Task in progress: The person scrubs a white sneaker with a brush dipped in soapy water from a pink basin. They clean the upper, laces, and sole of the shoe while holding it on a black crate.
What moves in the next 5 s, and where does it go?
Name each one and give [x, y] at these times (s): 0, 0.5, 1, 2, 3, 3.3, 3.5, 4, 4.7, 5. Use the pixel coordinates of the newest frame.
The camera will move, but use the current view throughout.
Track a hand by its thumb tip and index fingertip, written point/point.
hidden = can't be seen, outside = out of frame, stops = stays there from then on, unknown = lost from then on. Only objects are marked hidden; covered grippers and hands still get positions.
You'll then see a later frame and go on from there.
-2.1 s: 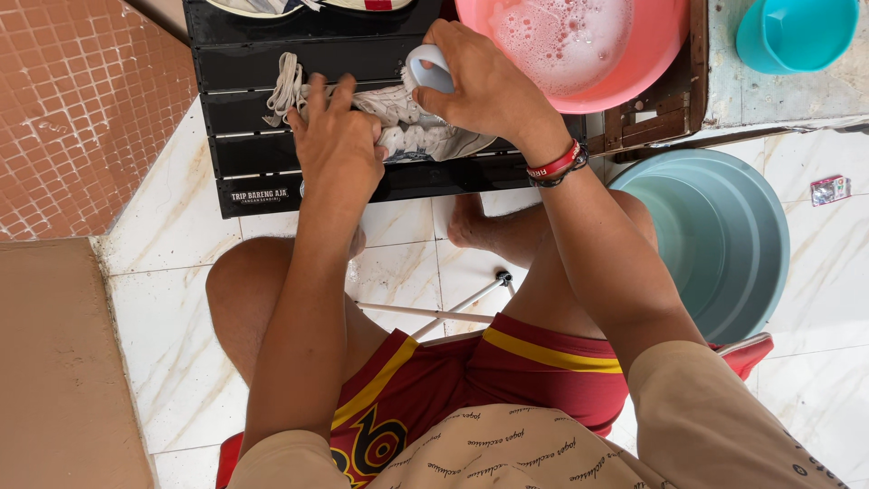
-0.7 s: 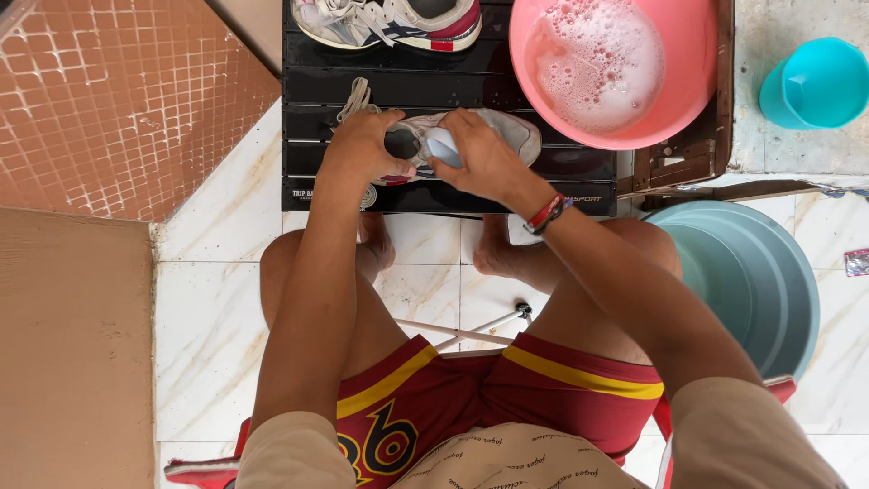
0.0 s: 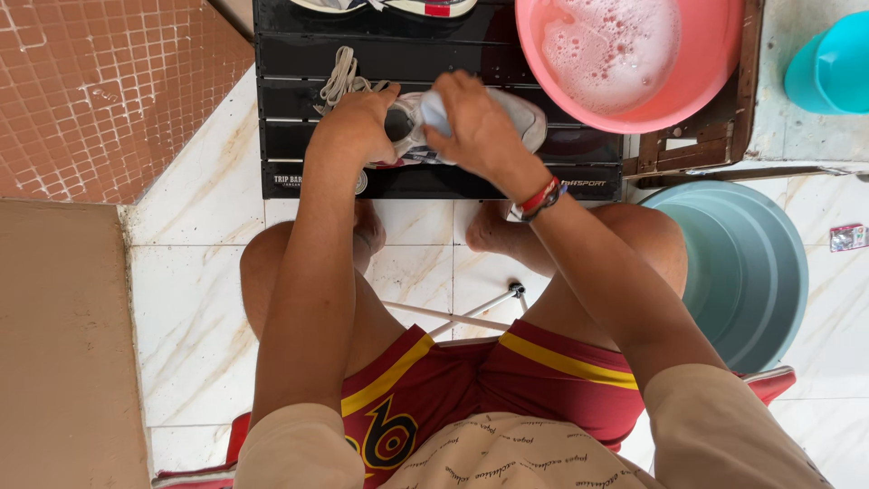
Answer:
pale blue scrub brush: [434, 113] [441, 96] [408, 139] [441, 79] [425, 123] [418, 127] [430, 105] [416, 115] [408, 127] [429, 85]
left hand: [392, 168]/[395, 83] [377, 154]/[398, 86] [387, 157]/[395, 88] [381, 158]/[398, 88] [383, 153]/[397, 90] [387, 157]/[398, 88] [388, 156]/[399, 87] [400, 150]/[399, 87] [398, 157]/[397, 88] [382, 156]/[396, 90]
right hand: [427, 130]/[441, 108] [435, 113]/[442, 87] [405, 149]/[402, 123] [431, 94]/[440, 69] [423, 144]/[421, 116] [415, 149]/[415, 123] [423, 121]/[431, 99] [411, 137]/[412, 114] [404, 148]/[402, 123] [420, 100]/[431, 80]

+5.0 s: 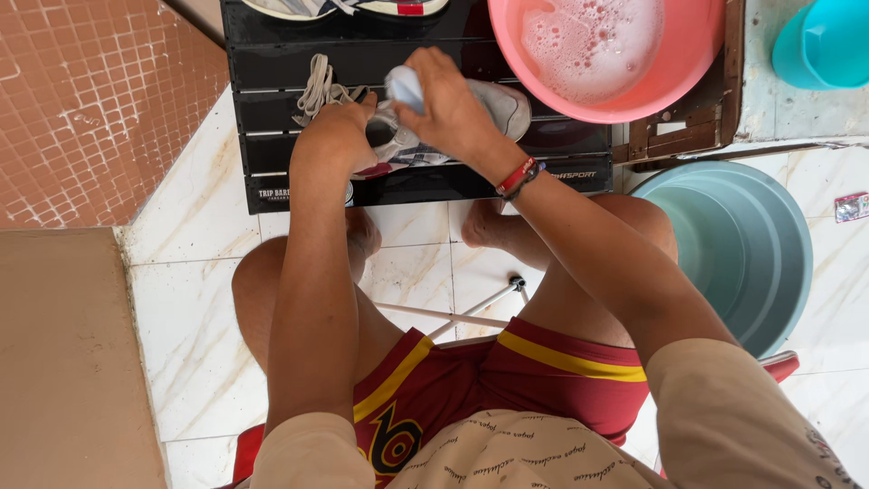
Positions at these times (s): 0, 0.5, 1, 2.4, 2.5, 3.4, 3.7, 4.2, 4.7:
pale blue scrub brush: [405, 90] [392, 117] [399, 109] [402, 93] [415, 71] [442, 94] [414, 130] [431, 126] [449, 118]
left hand: [365, 164]/[375, 95] [371, 158]/[371, 97] [366, 159]/[367, 88] [373, 164]/[357, 128] [375, 165]/[357, 132] [384, 173]/[363, 95] [402, 158]/[363, 112] stops
right hand: [396, 105]/[406, 85] [380, 140]/[389, 119] [388, 125]/[403, 107] [385, 108]/[405, 88] [400, 81]/[420, 69] [442, 121]/[445, 98] [402, 136]/[421, 121] [423, 134]/[438, 128] [436, 131]/[449, 113]

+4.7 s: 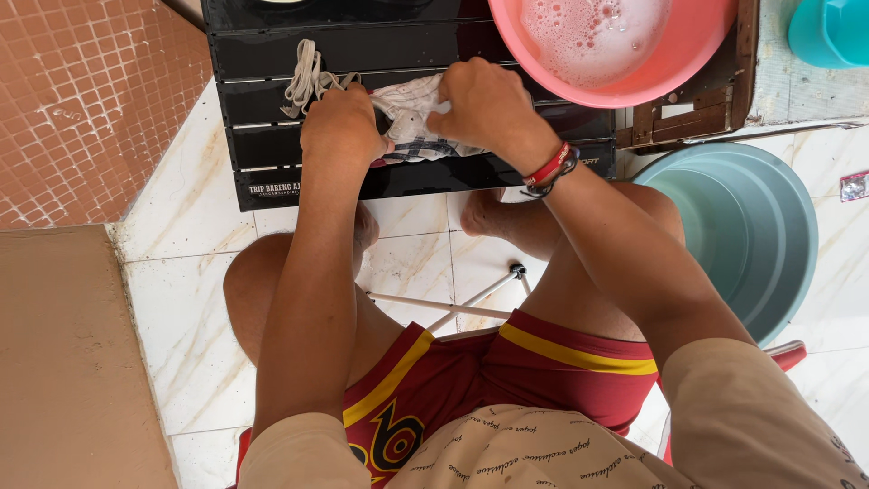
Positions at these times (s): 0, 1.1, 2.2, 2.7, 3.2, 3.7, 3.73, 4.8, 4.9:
pale blue scrub brush: [444, 106] [407, 126] [392, 125] [415, 96] [405, 90] [403, 124] [410, 109] [417, 108] [417, 113]
left hand: [395, 152]/[355, 104] [382, 157]/[358, 107] [370, 160]/[363, 100] [375, 155]/[367, 87] [377, 155]/[364, 81] [395, 149]/[367, 81] [390, 151]/[366, 81] [381, 154]/[362, 84] [377, 153]/[361, 82]
right hand: [432, 120]/[444, 101] [392, 132]/[409, 128] [386, 129]/[405, 121] [401, 98]/[422, 97] [391, 92]/[414, 85] [390, 138]/[401, 130] [399, 119]/[413, 108] [405, 112]/[430, 103] [400, 118]/[421, 113]

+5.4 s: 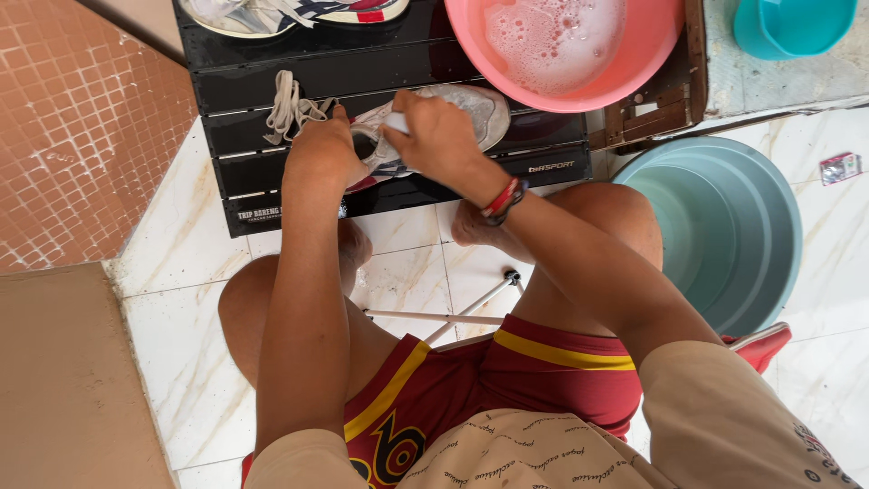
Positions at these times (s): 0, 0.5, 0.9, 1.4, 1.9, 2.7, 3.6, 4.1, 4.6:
pale blue scrub brush: [396, 122] [394, 109] [375, 114] [408, 101] [406, 102] [373, 163] [386, 150] [399, 119] [373, 177]
right hand: [382, 129]/[403, 116] [377, 118]/[394, 104] [356, 125]/[377, 122] [397, 110]/[412, 88] [398, 110]/[417, 94] [364, 178]/[371, 153] [378, 172]/[383, 148] [389, 139]/[397, 118] [368, 179]/[378, 160]

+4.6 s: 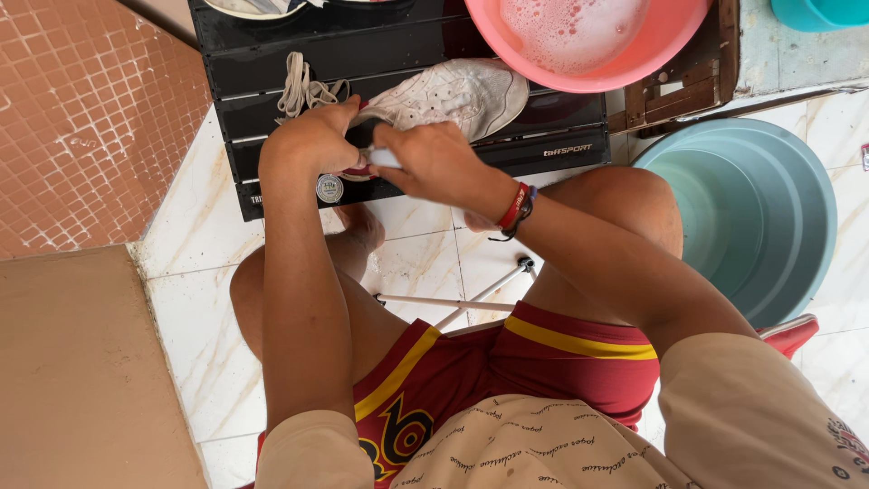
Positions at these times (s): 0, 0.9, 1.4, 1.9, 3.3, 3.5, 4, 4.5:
pale blue scrub brush: [384, 158] [497, 73] [556, 28] [512, 3] [390, 103] [406, 86] [401, 88] [386, 109]
left hand: [358, 167]/[359, 94] [405, 114]/[385, 126] [402, 118]/[392, 122] [405, 122]/[387, 115] [365, 102]/[348, 108] [366, 102]/[350, 109] [364, 96]/[347, 105] [363, 109]/[348, 110]

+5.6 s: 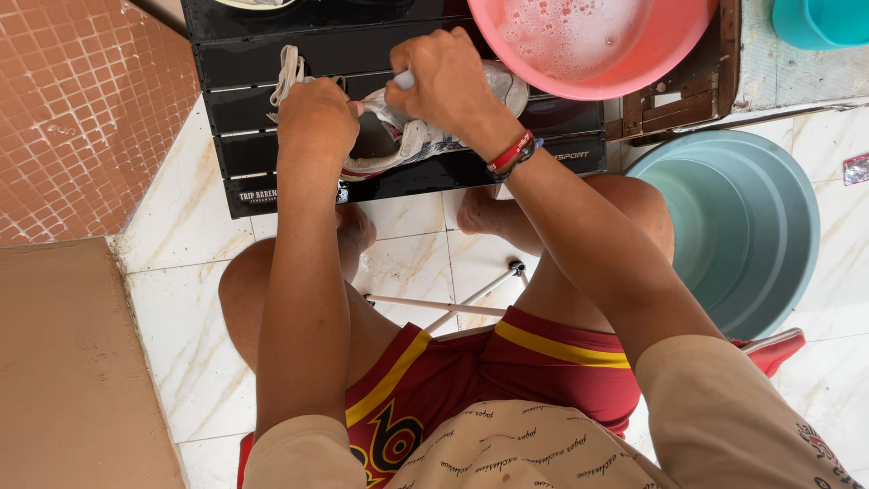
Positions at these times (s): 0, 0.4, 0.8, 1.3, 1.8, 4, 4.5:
pale blue scrub brush: [403, 82] [401, 83] [402, 79] [406, 91] [402, 103] hidden [538, 36]
left hand: [359, 106]/[352, 118] [358, 107]/[353, 117] [356, 106]/[353, 118] [358, 106]/[353, 118] [359, 104]/[346, 119] [378, 84]/[366, 106] [371, 90]/[386, 93]
right hand: [396, 84]/[411, 85] [394, 88]/[406, 91] [394, 86]/[412, 85] [401, 102]/[414, 103] [391, 122]/[404, 119] unknown

